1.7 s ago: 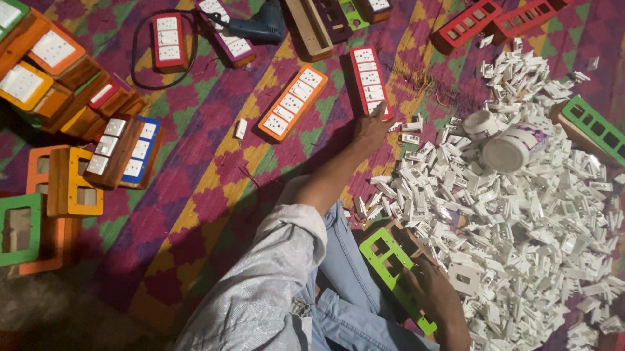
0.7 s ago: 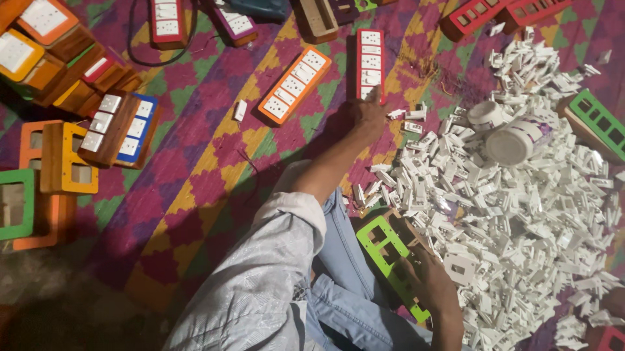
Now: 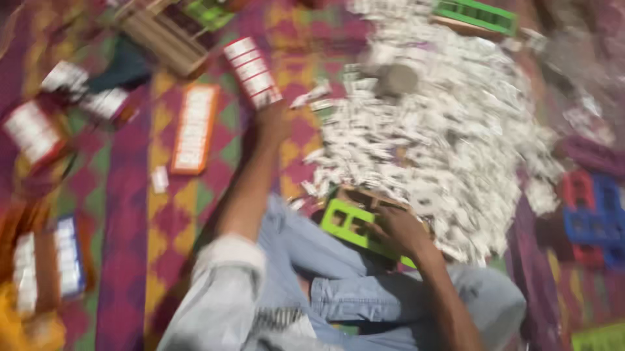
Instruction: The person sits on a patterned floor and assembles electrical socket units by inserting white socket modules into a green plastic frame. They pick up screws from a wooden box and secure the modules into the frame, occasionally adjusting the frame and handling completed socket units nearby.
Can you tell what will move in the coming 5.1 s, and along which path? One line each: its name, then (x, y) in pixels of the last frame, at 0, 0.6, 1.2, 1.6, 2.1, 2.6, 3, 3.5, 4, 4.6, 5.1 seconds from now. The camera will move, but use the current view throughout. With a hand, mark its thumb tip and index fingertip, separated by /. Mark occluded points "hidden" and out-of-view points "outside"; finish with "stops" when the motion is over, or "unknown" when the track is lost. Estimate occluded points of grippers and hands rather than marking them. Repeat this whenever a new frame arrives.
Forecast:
lime green plastic frame: (366, 232) (366, 232) (366, 232) (366, 232) (366, 232) (377, 234) (384, 216) (396, 197) (427, 206) (379, 202) (384, 194)
long wooden box with orange sides: hidden hidden hidden hidden hidden hidden (387, 204) (383, 179) (408, 206) (368, 213) (371, 204)
left hand: (288, 119)/(287, 108) (291, 129)/(282, 108) (292, 115)/(282, 82) (297, 128)/(282, 93) unknown
right hand: (369, 227)/(373, 212) (355, 238)/(371, 211) (366, 231)/(372, 212) (366, 232)/(375, 215) (367, 265)/(374, 219) (376, 253)/(373, 211) (391, 214)/(387, 203) (388, 212)/(430, 188) (404, 209)/(433, 191) (381, 230)/(395, 189) (387, 218)/(403, 181)

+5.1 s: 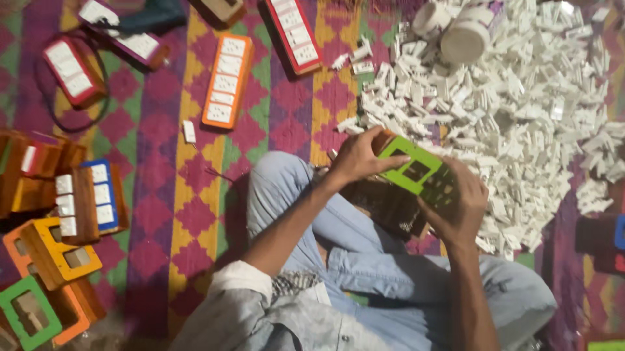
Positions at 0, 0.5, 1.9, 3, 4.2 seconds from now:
lime green plastic frame: (422, 173) (429, 172) (425, 172) (389, 137) (392, 153)
long wooden box with orange sides: (405, 180) (401, 179) (283, 126) stops
left hand: (404, 161)/(389, 141) (405, 178)/(378, 150) (329, 147)/(319, 124) (341, 130)/(352, 132) (355, 140)/(361, 140)
right hand: (420, 198)/(446, 161) (427, 196)/(454, 159) (423, 205)/(454, 170) (418, 202)/(430, 193) (475, 190)/(483, 192)

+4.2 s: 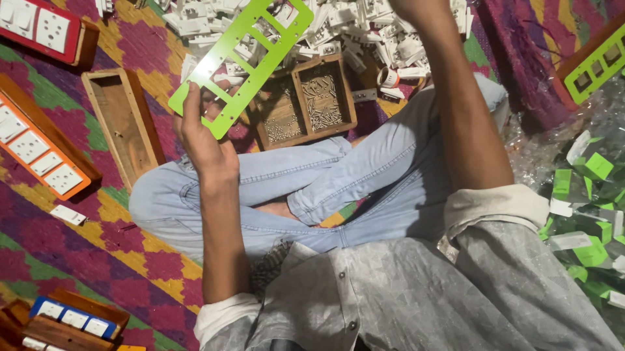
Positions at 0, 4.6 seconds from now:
lime green plastic frame: (242, 60) (229, 67)
left hand: (188, 87)/(199, 76) (174, 97)/(185, 81)
right hand: (373, 7)/(384, 1) (427, 80)/(441, 17)

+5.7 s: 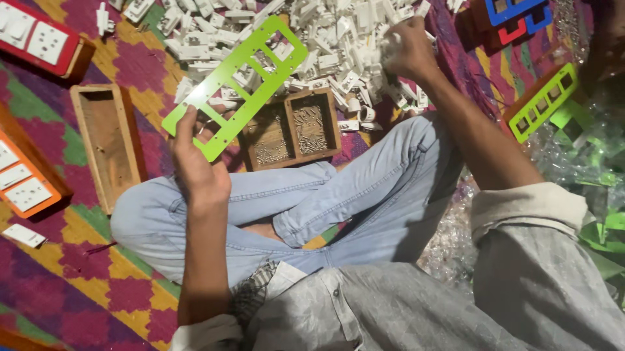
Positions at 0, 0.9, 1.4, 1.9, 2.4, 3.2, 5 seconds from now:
lime green plastic frame: (236, 87) (236, 88) (237, 87) (241, 87) (265, 95) (332, 132) (374, 175)
left hand: (189, 110)/(198, 100) (187, 110)/(198, 99) (191, 108)/(201, 95) (193, 108)/(206, 98) (223, 108)/(234, 101) (305, 127)/(315, 126) (323, 195)/(330, 169)
right hand: (384, 58)/(386, 33) (366, 55)/(375, 18) (387, 61)/(383, 49) (391, 50)/(386, 36) (381, 31)/(389, 8) (320, 64)/(316, 19) unknown

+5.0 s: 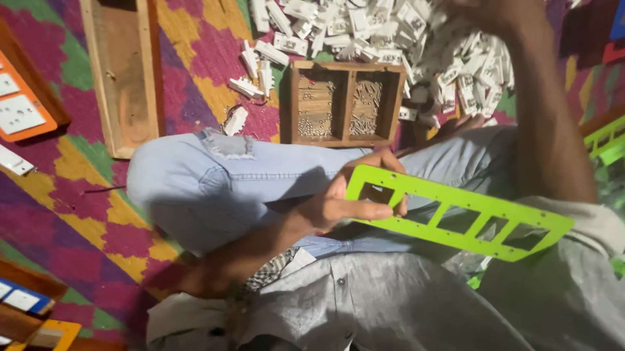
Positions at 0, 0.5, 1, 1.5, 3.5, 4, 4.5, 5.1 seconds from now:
lime green plastic frame: (455, 214) (454, 223) (453, 219) (446, 210) (383, 105) (380, 82) (391, 50) (350, 91)
white socket module: hidden hidden hidden hidden hidden (426, 79) (361, 110) (329, 98)
left hand: (387, 218)/(399, 188) (374, 222)/(391, 192) (369, 211)/(390, 181) (359, 197)/(384, 171) (305, 108)/(330, 91) (291, 97)/(335, 80) (335, 114)/(338, 69) (319, 92)/(319, 82)

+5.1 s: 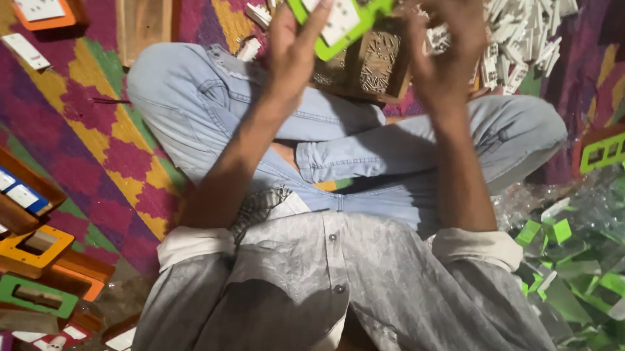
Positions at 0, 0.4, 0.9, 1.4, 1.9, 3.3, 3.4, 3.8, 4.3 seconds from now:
lime green plastic frame: (356, 12) (303, 12) outside outside outside (385, 9) (394, 10) (414, 31) (415, 49)
white socket module: (334, 17) (295, 11) (291, 3) (286, 3) (282, 4) (313, 29) (324, 34) (347, 50) (351, 56)
left hand: (323, 5)/outside outside (278, 7)/outside (279, 5)/outside (277, 5)/outside (310, 31)/outside (322, 35)/outside (349, 53)/(360, 19) (354, 62)/(365, 29)
right hand: (412, 8)/outside (380, 75)/(372, 69) (379, 79)/(375, 76) (371, 79)/(370, 76) (377, 65)/(377, 58) outside/(547, 3) outside (370, 46)/(380, 36) (357, 60)/(371, 44)

